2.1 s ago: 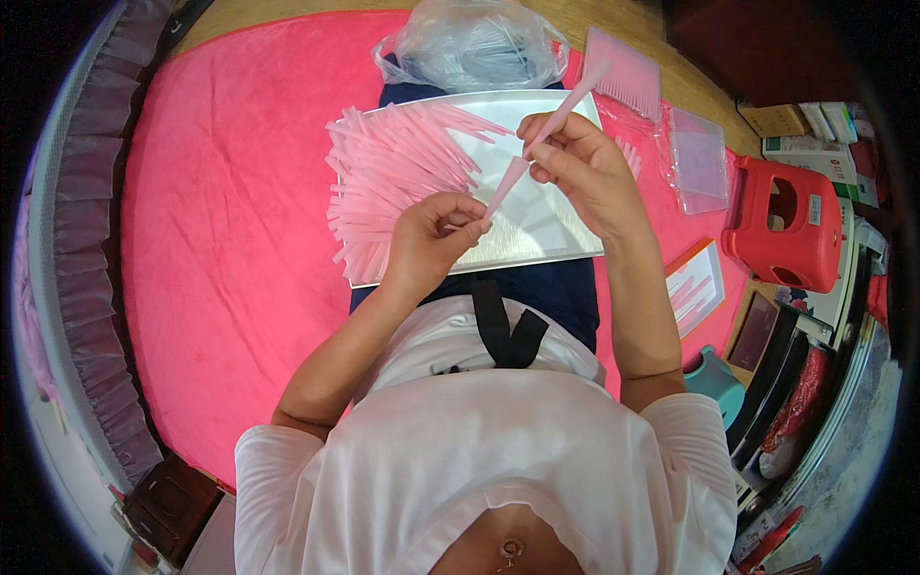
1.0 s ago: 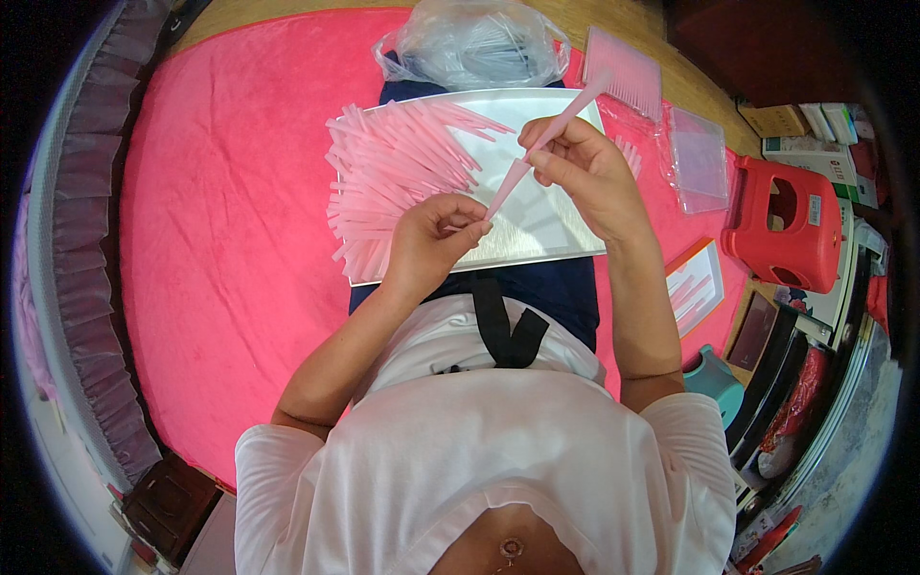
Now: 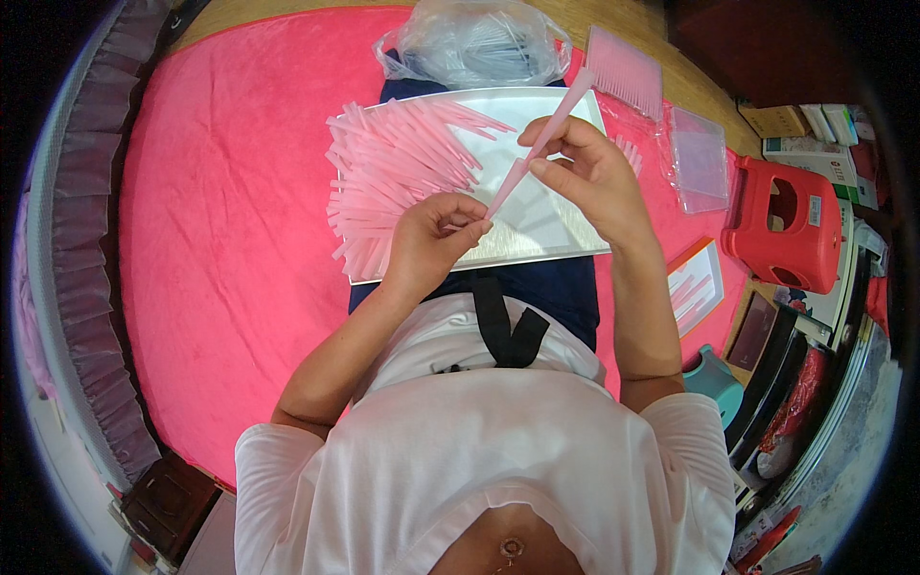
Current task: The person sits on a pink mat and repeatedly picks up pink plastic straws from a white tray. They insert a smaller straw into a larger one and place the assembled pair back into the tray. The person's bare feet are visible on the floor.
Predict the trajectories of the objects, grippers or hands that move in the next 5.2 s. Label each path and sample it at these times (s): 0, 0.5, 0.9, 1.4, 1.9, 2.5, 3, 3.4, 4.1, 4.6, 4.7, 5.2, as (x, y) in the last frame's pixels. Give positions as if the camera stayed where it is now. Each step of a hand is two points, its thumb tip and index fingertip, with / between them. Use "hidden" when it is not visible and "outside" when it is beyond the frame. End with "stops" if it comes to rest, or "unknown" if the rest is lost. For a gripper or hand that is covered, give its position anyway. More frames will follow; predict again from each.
pink plastic straw: (506, 188) (506, 187) (494, 184) (471, 169) (476, 173) (493, 184) (494, 183) (487, 178) (496, 186) stops
pink plastic straw: (561, 114) (540, 133) (511, 148) (480, 130) (487, 135) (513, 154) (514, 155) hidden hidden hidden hidden hidden
pink plastic straw: hidden hidden hidden hidden (498, 137) (591, 74) (551, 107) (512, 133) (526, 145) stops
pink plastic straw: hidden hidden hidden hidden hidden hidden (483, 139) (480, 139) (604, 72) (600, 75) (595, 82) (554, 118)
left hand: (487, 226)/(485, 218) (486, 226)/(484, 218) (479, 223)/(478, 212) (460, 211)/(459, 199) (463, 215)/(464, 202) (471, 223)/(470, 208) stops
right hand: (531, 165)/(526, 138) (553, 154)/(558, 90) (552, 130)/(546, 105) (506, 126)/(501, 119) (523, 155)/(525, 140) (559, 111)/(561, 81) (545, 125)/(544, 95) (515, 156)/(518, 140) (569, 105)/(574, 77) (559, 122)/(570, 84) (556, 130)/(564, 89) (575, 119)/(566, 72)

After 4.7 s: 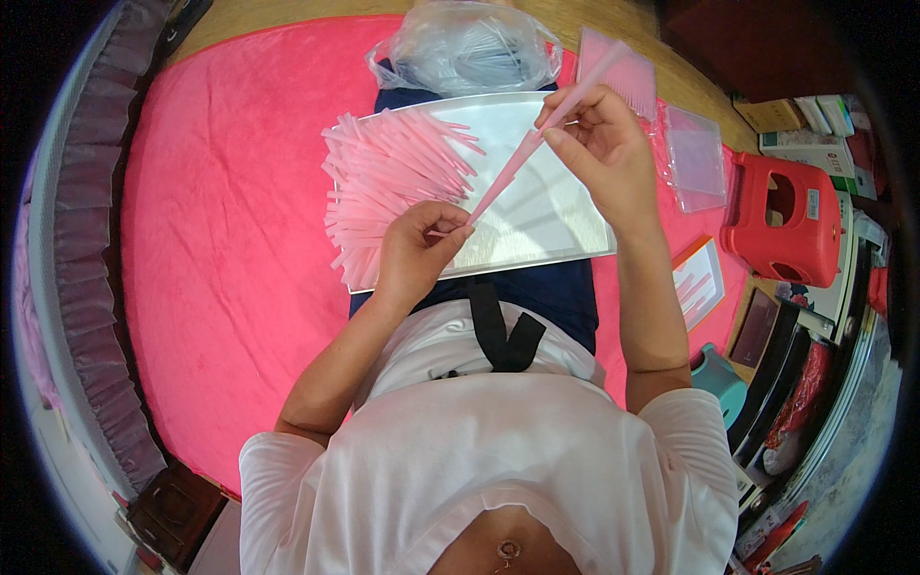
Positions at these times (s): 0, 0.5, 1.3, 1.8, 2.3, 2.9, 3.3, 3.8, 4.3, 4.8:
pink plastic straw: (490, 194) (492, 194) (479, 185) (471, 188) (483, 186) (496, 191) (496, 193) (497, 189) (518, 170) (637, 174)
pink plastic straw: (582, 86) (542, 125) (507, 116) (485, 111) (504, 118) (530, 135) (533, 137) (527, 124) (535, 92) (648, 141)
thin clear straw: hidden hidden hidden hidden (526, 23) (602, 66) (571, 90) hidden hidden hidden
left hand: (466, 234)/(465, 220) (466, 234)/(467, 220) (458, 229)/(461, 219) (460, 231)/(467, 223) (463, 233)/(470, 226) (463, 236)/(468, 227) (464, 237)/(470, 228) (470, 238)/(472, 228) (501, 236)/(500, 221) (497, 238)/(501, 230)
right hand: (546, 136)/(552, 95) (564, 125)/(553, 78) (503, 45)/(484, 30) (491, 70)/(488, 66) (521, 37)/(533, 1) (603, 78)/(638, 15) (585, 83)/(622, 17) (607, 99)/(590, 75) (506, 214)/(506, 192) (621, 202)/(630, 199)

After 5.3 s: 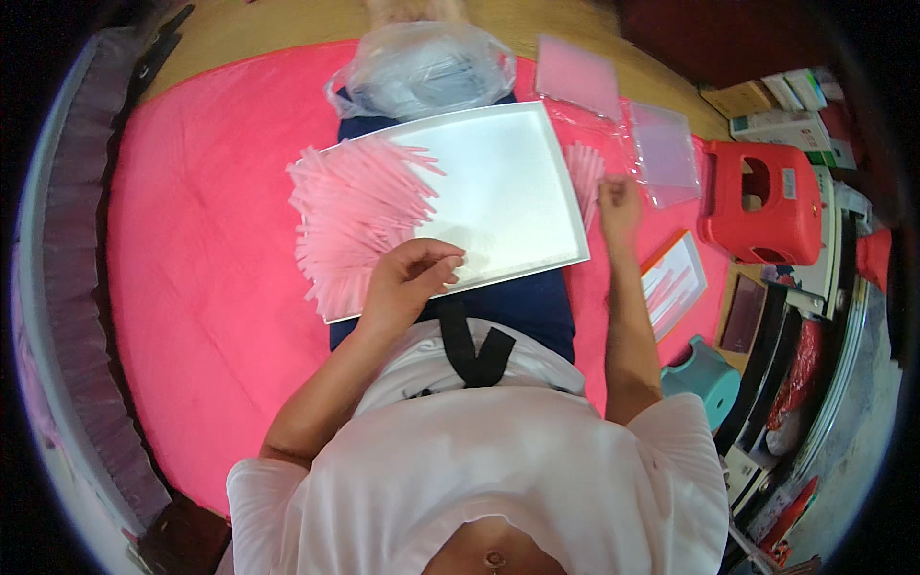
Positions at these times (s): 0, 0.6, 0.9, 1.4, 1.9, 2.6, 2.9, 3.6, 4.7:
pink plastic straw: hidden hidden (413, 175) (405, 200) (362, 199) (437, 211) (440, 216) (442, 217) (407, 211)
pink plastic straw: hidden hidden hidden hidden (409, 184) (491, 131) (490, 131) (486, 142) (402, 172)
left hand: (453, 263)/(458, 256) (447, 269)/(455, 265) (442, 261)/(450, 257) (418, 234)/(421, 224) (386, 221)/(392, 210) (428, 253)/(426, 240) (428, 254)/(429, 243) (429, 254)/(425, 247) (409, 246)/(407, 238)
right hand: (600, 184)/(605, 180) (433, 198)/(433, 176) (443, 188)/(441, 168) (434, 225)/(429, 208) (433, 207)/(430, 189) (463, 174)/(453, 159) (458, 181)/(451, 163) (456, 195)/(448, 174) (440, 183)/(433, 168)

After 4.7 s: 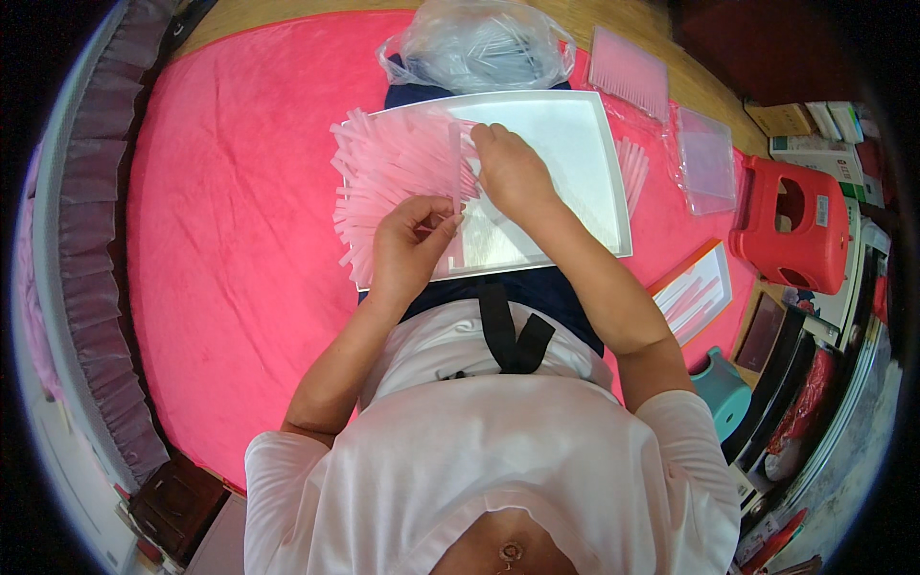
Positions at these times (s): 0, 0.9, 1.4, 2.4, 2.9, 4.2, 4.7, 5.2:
pink plastic straw: (456, 184) (488, 197) (489, 197) (458, 174) (479, 181) (474, 175) (467, 168) (482, 170)
pink plastic straw: (454, 144) (505, 166) (506, 168) hidden hidden hidden hidden hidden
pink plastic straw: hidden (570, 94) (574, 127) (453, 119) (493, 136) hidden hidden hidden
pink plastic straw: hidden hidden hidden (475, 130) (559, 72) (483, 110) (471, 101) (498, 111)
left hand: (455, 221)/(453, 212) (473, 232)/(471, 223) (471, 234)/(471, 223) (460, 224)/(455, 216) (465, 228)/(463, 218) (467, 229)/(463, 222) (465, 223)/(463, 214) (468, 225)/(465, 215)
right hand: (489, 160)/(484, 144) (528, 146)/(521, 124) (522, 160)/(518, 139) (491, 142)/(493, 129) (536, 113)/(533, 92) (532, 55)/(520, 41) (512, 67)/(506, 64) (553, 9)/(542, 18)

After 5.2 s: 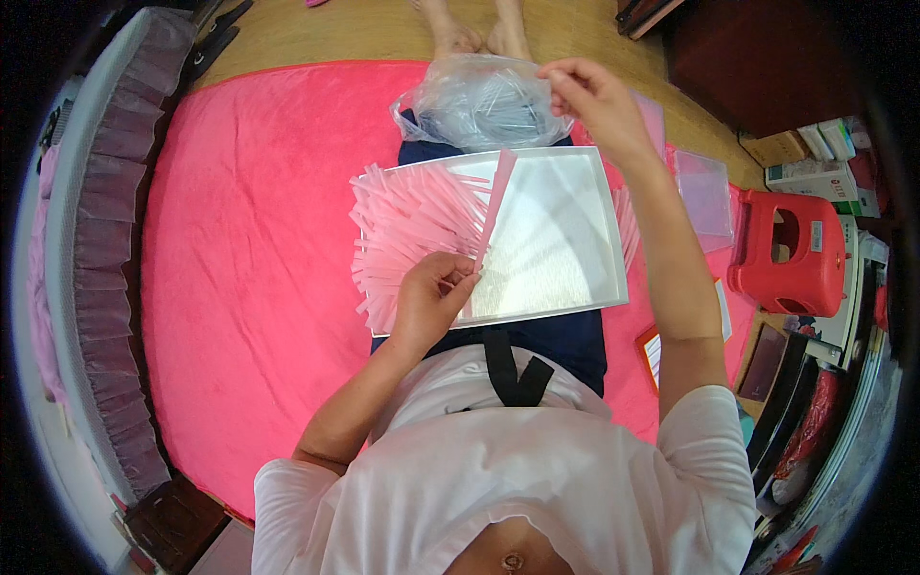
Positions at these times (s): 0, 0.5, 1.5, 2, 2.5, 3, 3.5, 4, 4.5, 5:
pink plastic straw: (489, 227) (498, 236) (498, 235) (492, 226) (641, 185) (619, 218) hidden hidden hidden hidden
pink plastic straw: (503, 171) (521, 182) (517, 176) (490, 153) (671, 126) hidden hidden hidden hidden hidden
thin clear straw: (548, 95) (557, 134) hidden hidden hidden hidden hidden hidden hidden hidden
pink plastic straw: hidden hidden hidden hidden hidden hidden hidden (462, 212) (487, 197) (455, 242)
left hand: (475, 279)/(473, 269) (480, 285)/(478, 274) (480, 286)/(478, 278) (494, 287)/(493, 276) (505, 294)/(508, 282) (496, 293)/(501, 285) (480, 283)/(485, 277) (477, 288)/(481, 283) (478, 283)/(484, 272) (475, 267)/(486, 263)
right hand: (552, 72)/(542, 81) (591, 95)/(574, 99) (571, 126)/(548, 119) (496, 268)/(493, 240) (624, 213)/(626, 197) (609, 244)/(617, 240) (554, 212)/(555, 197) (488, 237)/(488, 223) (506, 226)/(503, 226) (490, 257)/(488, 276)

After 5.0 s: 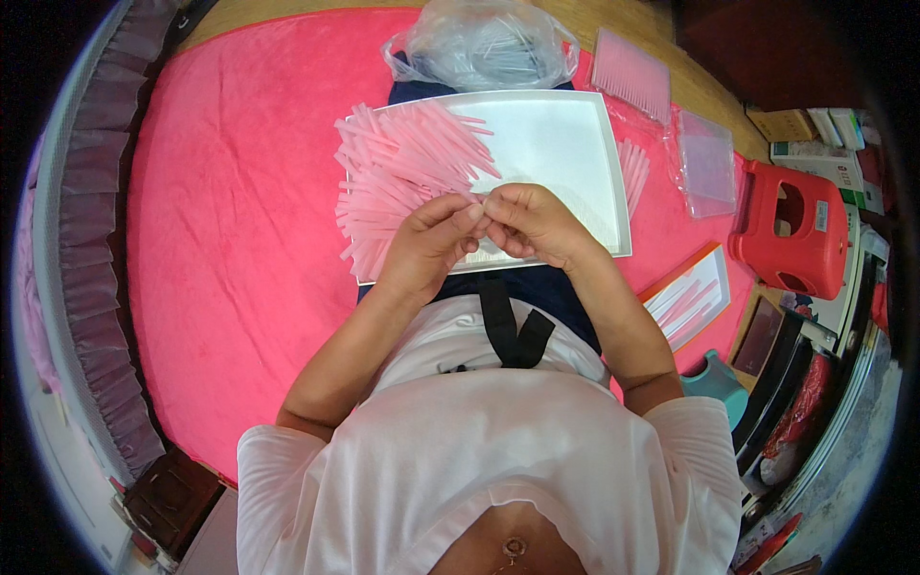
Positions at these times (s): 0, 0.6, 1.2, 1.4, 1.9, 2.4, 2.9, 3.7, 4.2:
pink plastic straw: (448, 181) (450, 179) (461, 175) (427, 154) (415, 115) (453, 143) (460, 115) (414, 138) (491, 154)
pink plastic straw: hidden (476, 155) (521, 132) (506, 156) (483, 180) (480, 171) (477, 163) (436, 174) (482, 190)
pink plastic straw: hidden hidden hidden hidden hidden hidden hidden (467, 153) (566, 78)
left hand: (469, 208)/(482, 204) (465, 208)/(483, 205) (471, 216)/(483, 210) (448, 188)/(460, 180) (456, 162)/(463, 148) (472, 183)/(472, 146) (477, 211)/(473, 180) (454, 205)/(459, 197) (475, 227)/(473, 218)
right hand: (486, 197)/(483, 219) (500, 172)/(502, 155) (513, 175)/(512, 166) (509, 197)/(511, 188) (503, 212)/(506, 204) unknown

